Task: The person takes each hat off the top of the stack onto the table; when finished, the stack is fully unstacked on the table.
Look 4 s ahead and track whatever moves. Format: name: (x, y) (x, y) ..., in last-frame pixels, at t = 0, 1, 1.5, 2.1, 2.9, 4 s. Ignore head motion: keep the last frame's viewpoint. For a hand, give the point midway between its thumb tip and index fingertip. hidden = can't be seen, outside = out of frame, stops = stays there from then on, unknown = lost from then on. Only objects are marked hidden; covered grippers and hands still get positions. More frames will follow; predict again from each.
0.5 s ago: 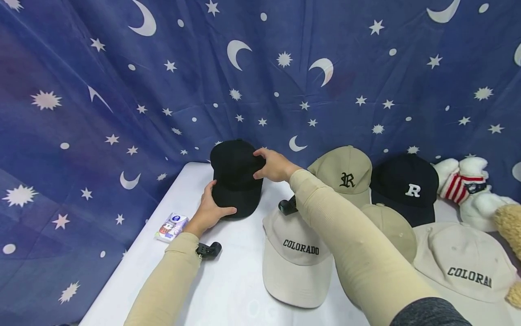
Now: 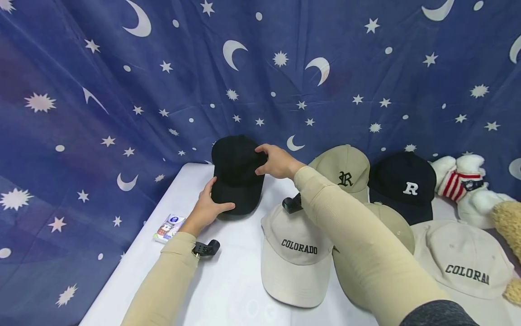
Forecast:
plain black cap: (239, 174) (274, 159) (287, 164) (294, 168) (288, 177) (287, 178)
left hand: (224, 190) (257, 179) (269, 183) (276, 188) (270, 196) (272, 195)
right hand: (255, 161) (290, 145) (303, 148) (310, 154) (304, 164) (312, 164)

